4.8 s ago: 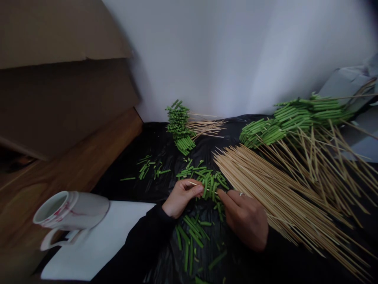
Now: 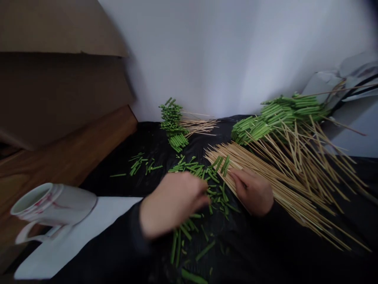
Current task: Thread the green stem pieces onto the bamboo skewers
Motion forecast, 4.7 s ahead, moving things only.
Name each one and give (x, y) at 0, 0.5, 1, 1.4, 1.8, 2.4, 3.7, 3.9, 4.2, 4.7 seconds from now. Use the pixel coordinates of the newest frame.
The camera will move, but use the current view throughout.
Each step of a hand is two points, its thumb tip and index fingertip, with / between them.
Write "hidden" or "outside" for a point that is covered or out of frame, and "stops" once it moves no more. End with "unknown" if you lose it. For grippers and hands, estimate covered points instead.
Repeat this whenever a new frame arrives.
bamboo skewer with green stem pieces: (224, 167) (220, 172) (218, 171) (213, 167) (211, 174) (211, 174) (211, 176) (211, 177) (211, 177) (207, 177)
green stem piece: hidden hidden (191, 162) (188, 165) (189, 164) (190, 163) (191, 167) (192, 167) (192, 168) (197, 172)
right hand: (232, 176)/(227, 171) (230, 179)/(225, 176) (230, 180)/(223, 175) (228, 176)/(218, 168) (227, 182)/(217, 173) (226, 182)/(217, 174) (225, 184)/(217, 175) (224, 184)/(216, 175) (223, 186)/(216, 176) (219, 185)/(214, 174)

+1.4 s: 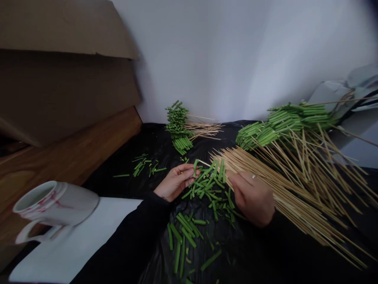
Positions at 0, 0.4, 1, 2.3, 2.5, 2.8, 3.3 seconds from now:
bamboo skewer with green stem pieces: (220, 172) (218, 178) (218, 178) (218, 180) (218, 181) (218, 182) (214, 182)
green stem piece: (195, 168) (196, 167) (197, 166) (197, 170) (198, 171) (199, 171) (203, 176)
left hand: (196, 171)/(196, 168) (196, 173)/(195, 167) (196, 174)/(195, 168) (198, 173)/(197, 170) (199, 174)/(197, 171) (201, 176)/(200, 174) (203, 178)/(201, 175)
right hand: (236, 182)/(226, 173) (234, 188)/(225, 178) (234, 188)/(224, 179) (233, 190)/(224, 180) (232, 190)/(224, 179) (231, 191)/(224, 181) (227, 190)/(221, 179)

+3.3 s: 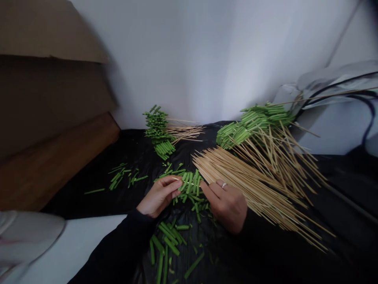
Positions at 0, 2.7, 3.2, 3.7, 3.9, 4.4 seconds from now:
bamboo skewer with green stem pieces: (195, 185) (190, 178) (191, 178) (191, 179) (190, 180) (206, 169)
left hand: (184, 183)/(182, 180) (176, 179)/(175, 175) (176, 178)/(176, 175) (176, 179)/(176, 175) (176, 180)/(176, 176) (122, 174)/(142, 210)

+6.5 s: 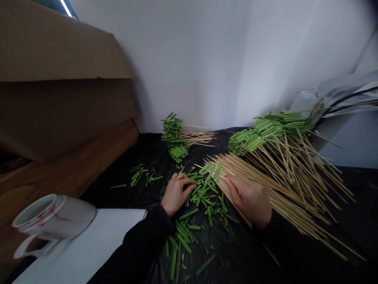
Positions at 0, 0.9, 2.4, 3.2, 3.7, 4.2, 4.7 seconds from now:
bamboo skewer with green stem pieces: (217, 174) (238, 152) (208, 182) (208, 184) (208, 186) (206, 188) (216, 173)
green stem piece: hidden (188, 172) (186, 173) (189, 173) (190, 175) (194, 181) hidden
left hand: (196, 185)/(196, 186) (189, 177)/(191, 171) (186, 176)/(188, 172) (188, 177)/(188, 176) (190, 178)/(190, 178) (195, 182)/(194, 183) (187, 177)/(188, 174)
right hand: (227, 183)/(225, 184) (246, 165)/(241, 163) (225, 192)/(214, 185) (228, 194)/(215, 185) (225, 196)/(215, 187) (223, 199)/(213, 189) (233, 186)/(224, 178)

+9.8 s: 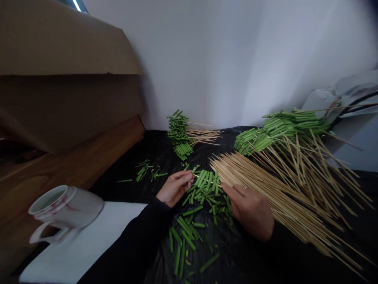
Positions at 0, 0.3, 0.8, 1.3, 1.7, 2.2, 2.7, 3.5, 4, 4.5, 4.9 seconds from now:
bamboo skewer with green stem pieces: (213, 184) (213, 184) (213, 184) (216, 178) (217, 176) (216, 177) (214, 182) (213, 182) stops
left hand: (194, 175)/(192, 173) (195, 176)/(194, 174) (196, 177)/(195, 176) (194, 174)/(196, 173) (196, 184)/(198, 182) (194, 174)/(194, 173) (191, 174)/(193, 170) (193, 175)/(194, 171) (195, 176)/(196, 174) (195, 176)/(193, 174) (196, 178)/(194, 177)

